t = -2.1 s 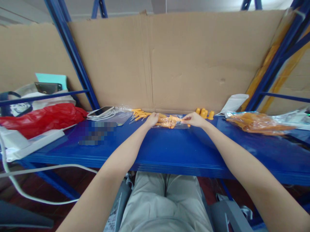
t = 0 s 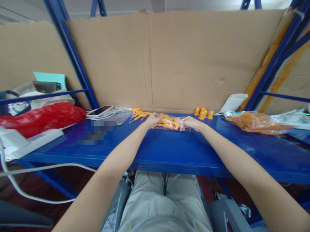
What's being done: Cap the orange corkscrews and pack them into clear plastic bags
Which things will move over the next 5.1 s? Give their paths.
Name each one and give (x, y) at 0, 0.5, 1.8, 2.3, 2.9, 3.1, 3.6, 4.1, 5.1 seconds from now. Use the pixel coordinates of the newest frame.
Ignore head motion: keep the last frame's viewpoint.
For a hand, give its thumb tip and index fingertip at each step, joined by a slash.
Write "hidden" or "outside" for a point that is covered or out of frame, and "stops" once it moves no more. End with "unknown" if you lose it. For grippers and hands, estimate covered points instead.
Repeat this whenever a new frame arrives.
clear plastic bag of orange corkscrews: (169, 122) (167, 122) (169, 131) (170, 131) (172, 132) (172, 131) (173, 133) (173, 134) (174, 131)
left hand: (162, 117)/(159, 117) (159, 117)/(160, 113) (160, 118)/(160, 120) (160, 116)/(160, 117) (161, 119)/(161, 118) (160, 118)/(160, 117) (163, 121)/(163, 118) (162, 123)/(163, 120) (158, 122)/(162, 123)
right hand: (181, 126)/(180, 129) (179, 125)/(179, 127) (182, 121)/(182, 122) (179, 117)/(182, 118) (182, 116)/(183, 117) (183, 118)/(184, 118) (179, 121)/(181, 119) (183, 122)/(183, 120) (186, 119)/(181, 122)

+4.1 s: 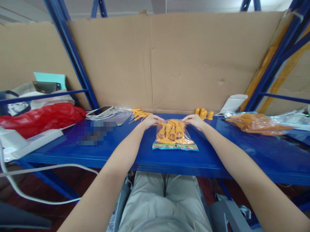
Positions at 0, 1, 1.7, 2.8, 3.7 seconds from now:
left hand: (162, 123)/(163, 120) (158, 122)/(162, 124) (166, 125)/(175, 123) (172, 121)/(171, 120) (171, 123)/(174, 121)
right hand: (183, 123)/(183, 120) (186, 119)/(181, 122) (180, 122)/(170, 122) (178, 120)/(179, 122) (182, 116)/(181, 122)

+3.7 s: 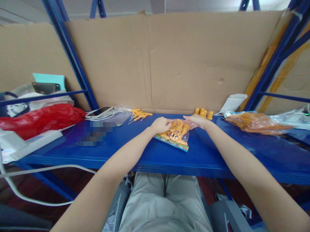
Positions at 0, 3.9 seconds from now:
clear plastic bag of orange corkscrews: (175, 133) (253, 114)
left hand: (171, 123)/(173, 121) (158, 121)/(155, 116)
right hand: (182, 116)/(181, 122) (210, 108)/(211, 105)

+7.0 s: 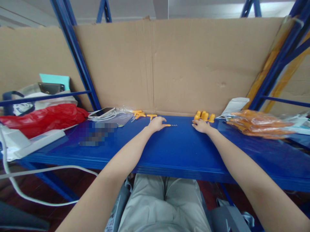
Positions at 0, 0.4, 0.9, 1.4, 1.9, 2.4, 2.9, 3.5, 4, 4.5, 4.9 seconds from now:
orange corkscrew cap: (197, 118) (191, 118) (184, 123) (181, 122) (179, 122) stops
right hand: (191, 123)/(191, 121) (189, 123)/(187, 121) (188, 125)/(184, 123) (182, 124)/(179, 121) (179, 124)/(176, 119) (180, 117)/(182, 121) (180, 120)/(182, 123) (180, 120)/(180, 121) (180, 122)/(179, 120) (180, 121)/(179, 121) (179, 119)/(180, 124)

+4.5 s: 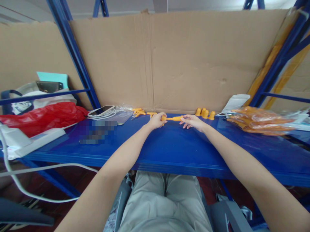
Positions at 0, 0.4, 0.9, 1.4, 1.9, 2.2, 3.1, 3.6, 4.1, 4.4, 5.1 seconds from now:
orange T-handle corkscrew: (167, 119) (167, 119) (173, 112) (184, 115) (184, 116) (184, 116) (184, 116) (184, 116) (184, 116) (184, 116) hidden
orange corkscrew cap: (178, 119) (178, 119) (184, 113) (187, 117) (187, 120) stops
orange T-handle corkscrew: (151, 114) (151, 114) (151, 114) (151, 114) (153, 115) (161, 120) (165, 123) (165, 123) (165, 119) stops
orange corkscrew cap: (205, 114) (205, 114) (205, 114) (205, 114) (205, 114) (205, 114) (205, 114) (205, 113) (202, 112) (188, 111) (179, 116)
left hand: (166, 122)/(166, 118) (166, 122)/(166, 118) (166, 121)/(165, 109) (148, 118)/(141, 113) (154, 120)/(156, 120) (161, 122)/(164, 124) (160, 123)/(163, 122) (161, 125)/(163, 124) (162, 122)/(162, 119) stops
right hand: (179, 118)/(178, 118) (179, 117)/(179, 121) (183, 113)/(184, 112) (188, 118)/(187, 115) (186, 121)/(187, 118) (186, 119)/(187, 118) (202, 120)/(202, 117) (199, 118)/(200, 115) (200, 114)/(199, 111) (189, 115)/(185, 111) (181, 118)/(176, 116)

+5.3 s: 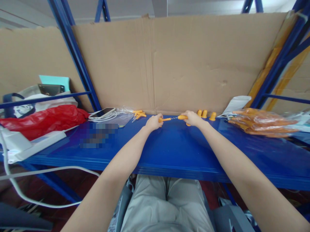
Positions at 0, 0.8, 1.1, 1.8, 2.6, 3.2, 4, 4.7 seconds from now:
orange corkscrew cap: (183, 117) (176, 120) stops
right hand: (184, 119)/(179, 117) (177, 121)/(171, 117) (178, 123)/(174, 116) (177, 120)/(178, 118) (177, 117)/(178, 120) stops

